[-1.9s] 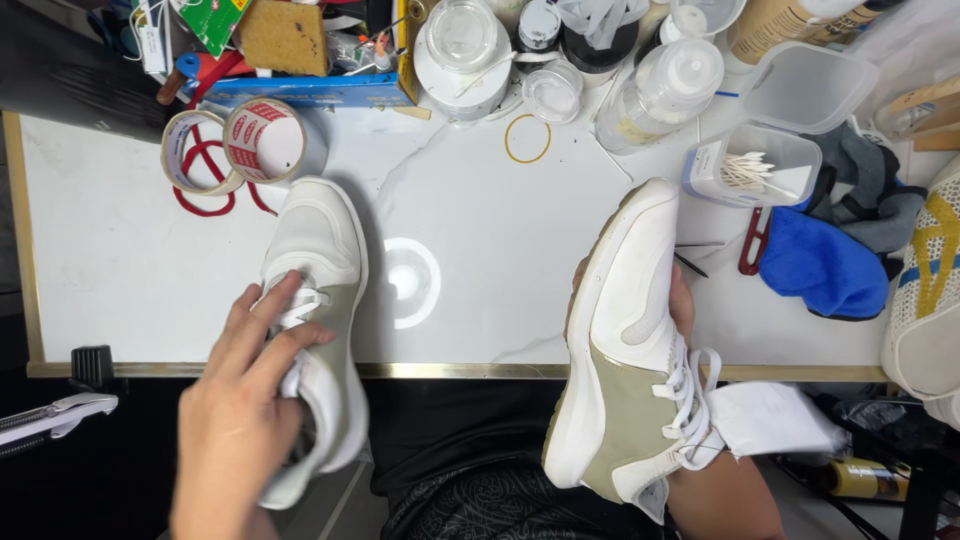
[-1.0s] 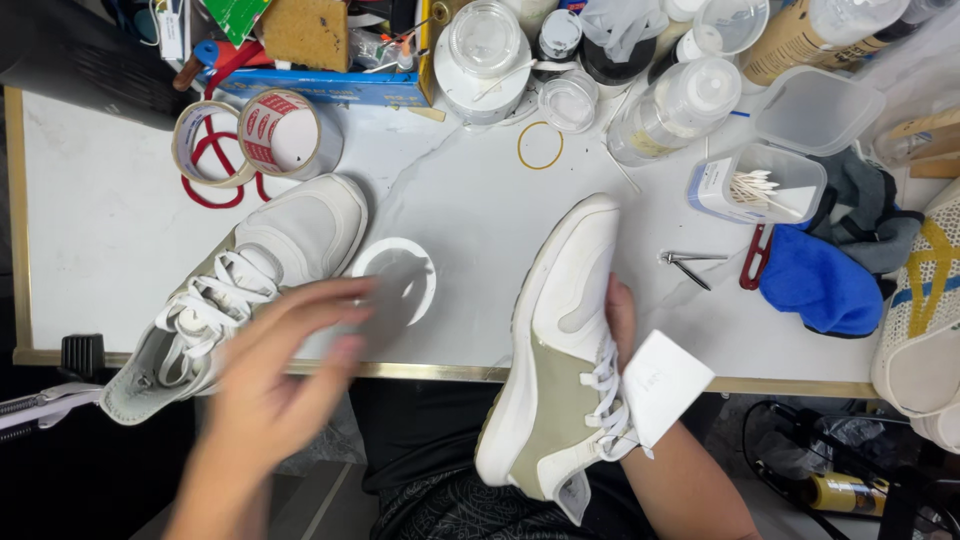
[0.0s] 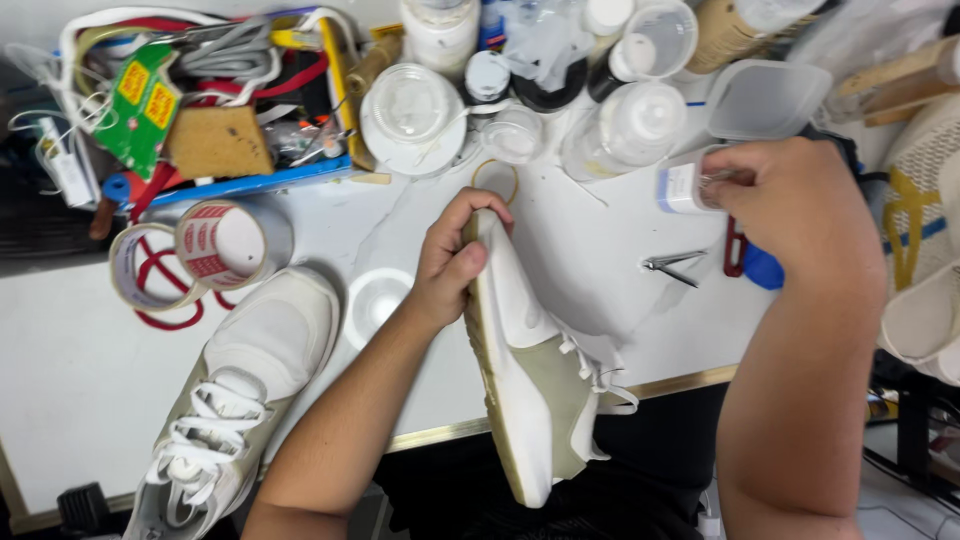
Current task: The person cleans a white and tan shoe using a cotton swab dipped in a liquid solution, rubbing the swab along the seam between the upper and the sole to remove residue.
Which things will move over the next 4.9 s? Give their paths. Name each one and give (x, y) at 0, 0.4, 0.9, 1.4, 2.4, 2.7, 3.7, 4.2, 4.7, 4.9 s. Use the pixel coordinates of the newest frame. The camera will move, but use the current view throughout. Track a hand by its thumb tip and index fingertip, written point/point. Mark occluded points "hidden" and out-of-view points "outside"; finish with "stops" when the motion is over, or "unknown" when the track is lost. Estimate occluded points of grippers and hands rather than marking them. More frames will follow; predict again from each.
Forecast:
white and tan sneaker with paper tag: (528, 360) (528, 360) (514, 369) (514, 370) (515, 370) (516, 369) (506, 359) (514, 364) stops
cotton swab: hidden hidden hidden hidden hidden hidden (768, 121) (746, 97) hidden hidden
left hand: (478, 250)/(506, 218) (478, 252)/(510, 219) (458, 255)/(500, 228) (460, 258)/(502, 231) (463, 256)/(502, 230) (463, 254)/(501, 230) (464, 245)/(489, 218) (469, 244)/(493, 218) stops
right hand: (706, 193)/(706, 165) (706, 194)/(706, 169) (702, 192)/(700, 167) (705, 191)/(704, 168) (720, 185)/(717, 166) (743, 187)/(723, 168) (726, 154)/(734, 122) (666, 150)/(668, 97) (672, 152)/(673, 90) (676, 151)/(677, 92)

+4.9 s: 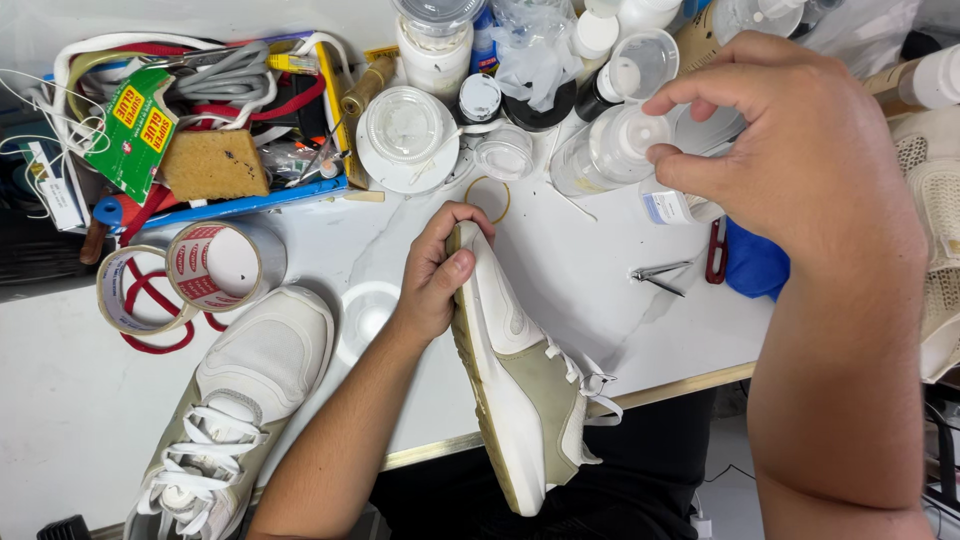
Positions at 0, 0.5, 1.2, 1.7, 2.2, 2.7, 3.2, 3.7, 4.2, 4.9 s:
white and tan sneaker with paper tag: (513, 370) (513, 370) (506, 368) (506, 371) (502, 370) (503, 370) (501, 370) (506, 370) (495, 385) (477, 405)
cotton swab: hidden hidden (711, 112) (705, 114) (708, 113) (707, 110) (749, 149) (560, 356) (549, 360) (686, 193)
left hand: (468, 258)/(486, 232) (464, 254)/(485, 228) (463, 256)/(482, 234) (463, 256)/(482, 234) (460, 256)/(478, 232) (459, 255)/(479, 233) (462, 255)/(479, 235) (487, 255)/(477, 235) (436, 256)/(479, 256) (454, 250)/(478, 286)
right hand: (660, 164)/(659, 109) (660, 163)/(661, 109) (644, 167)/(645, 116) (643, 169)/(645, 118) (642, 165)/(643, 113) (637, 160)/(640, 112) (705, 190)/(708, 173) (513, 385)/(544, 356) (547, 377)/(528, 344) (680, 198)/(681, 190)

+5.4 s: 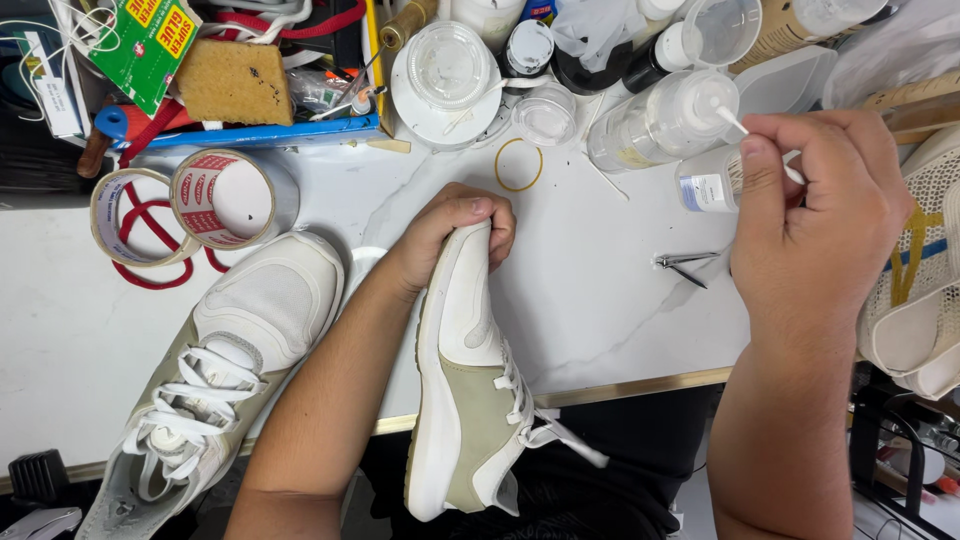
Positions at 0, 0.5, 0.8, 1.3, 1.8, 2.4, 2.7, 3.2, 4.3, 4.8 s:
cotton swab: (758, 144) (739, 143) (522, 329) (486, 321) (481, 324) (477, 334) (478, 334) (481, 321) (494, 317) (484, 333)
left hand: (484, 207)/(484, 250) (483, 209)/(489, 250) (489, 212)/(497, 255) (498, 215)/(504, 257) stops
right hand: (756, 143)/(753, 142) (742, 181)/(746, 159) (535, 329)/(536, 316) (502, 323)/(496, 310) (508, 320)/(495, 313) (515, 331)/(488, 322) (508, 329)/(486, 322) (488, 322)/(491, 307) (498, 316)/(502, 301) (492, 329)/(498, 318)

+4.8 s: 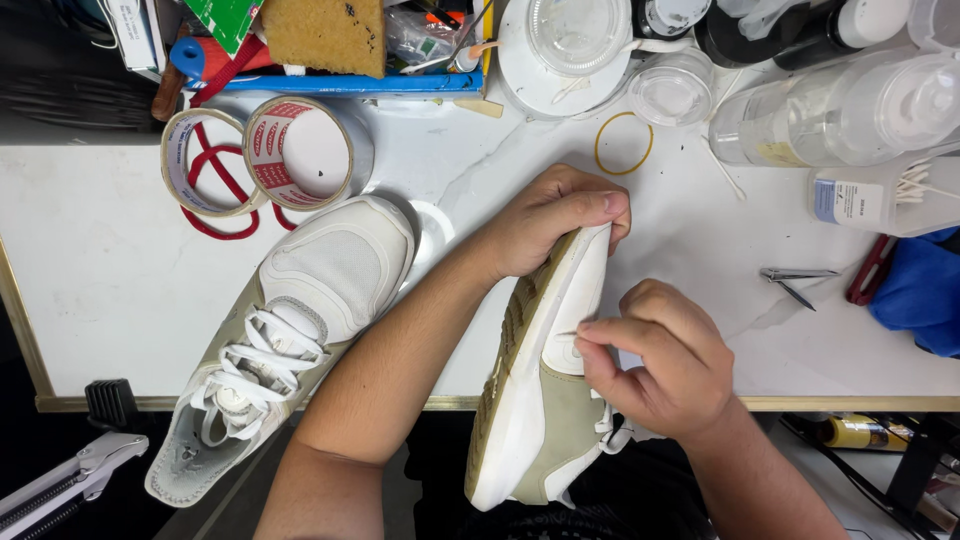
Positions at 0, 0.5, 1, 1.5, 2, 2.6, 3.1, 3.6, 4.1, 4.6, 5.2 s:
white and tan sneaker with paper tag: (540, 369) (541, 370) (541, 369) (545, 370) (545, 368) (556, 371) (557, 373) (559, 374) (559, 374) (559, 373) (570, 363)
cotton swab: (574, 334) (586, 321) (591, 311) (612, 288) (607, 289) (661, 283) (628, 283) (627, 271) (618, 302) (602, 333) (596, 381)
left hand: (612, 204)/(608, 244) (615, 204)/(605, 246) (611, 205)/(607, 245) (610, 209)/(600, 249) (610, 207)/(599, 248) (635, 202)/(622, 243) (651, 203)/(638, 245) (654, 202)/(636, 243) (652, 204)/(638, 240) (652, 203)/(635, 244) (643, 180)/(599, 233)
right hand: (582, 330)/(595, 322) (595, 317)/(606, 310) (599, 306)/(615, 302) (614, 281)/(630, 276) (607, 284)/(624, 278) (639, 278)/(656, 270) (636, 282)/(648, 270) (638, 273)/(650, 261) (632, 294)/(642, 290) (615, 329)/(630, 331) (612, 374)/(614, 373)

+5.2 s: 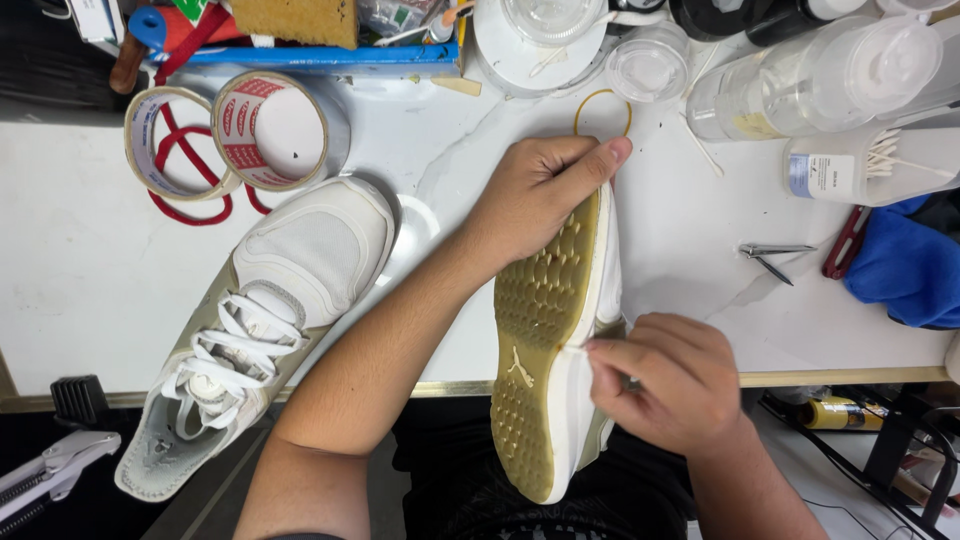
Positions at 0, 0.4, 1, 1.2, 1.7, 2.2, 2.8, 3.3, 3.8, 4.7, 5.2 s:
cotton swab: (582, 351) (597, 322) (595, 317) (596, 324) (595, 319) (593, 328) (589, 334) (586, 341) (595, 326) (598, 322) (621, 327)
left hand: (624, 146)/(582, 203) (604, 137)/(591, 191) (603, 137)/(566, 202) (604, 137)/(564, 204) (604, 137)/(566, 205) (607, 135)/(566, 201) (602, 137)/(561, 201) (601, 140)/(560, 201) (599, 139)/(564, 201) (599, 141)/(570, 198) (598, 142)/(574, 197)
right hand: (598, 344)/(599, 342) (611, 320)/(618, 318) (619, 316)/(611, 313) (617, 317)/(614, 315) (623, 311)/(615, 315) (623, 325)/(606, 328) (620, 330)/(608, 333) (608, 336)/(601, 339) (614, 322)/(611, 326) (613, 312)/(616, 317) (611, 325)/(623, 320)

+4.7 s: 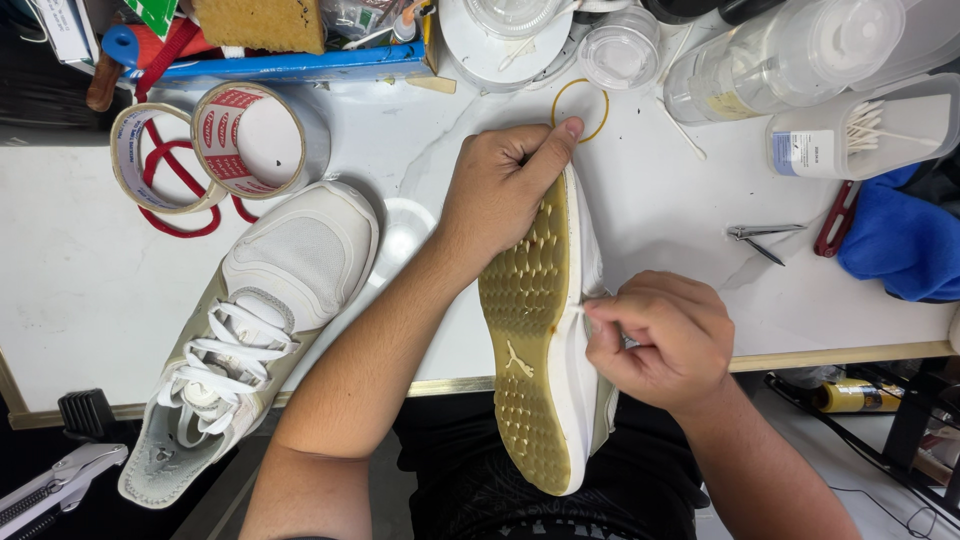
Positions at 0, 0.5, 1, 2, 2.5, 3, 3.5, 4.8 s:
white and tan sneaker with paper tag: (543, 326) (544, 325) (538, 326) (535, 352) (556, 348) (571, 345) (561, 346) (568, 349)
cotton swab: (582, 309) (606, 313) (596, 329) (613, 335) (593, 315) (571, 281) (563, 286) (567, 240)
left hand: (574, 128)/(550, 188) (573, 129)/(554, 187) (562, 142)/(567, 189) (528, 176)/(567, 224) (555, 163)/(577, 208) (566, 158)/(574, 213) (565, 155)/(570, 212) (581, 165)/(586, 222)
right hand: (597, 298)/(599, 302) (596, 312)/(607, 306) (600, 329)/(609, 320) (630, 331)/(611, 328) (611, 314)/(609, 305) (605, 299)/(581, 281) (602, 293)/(576, 283) (596, 242)/(586, 230)

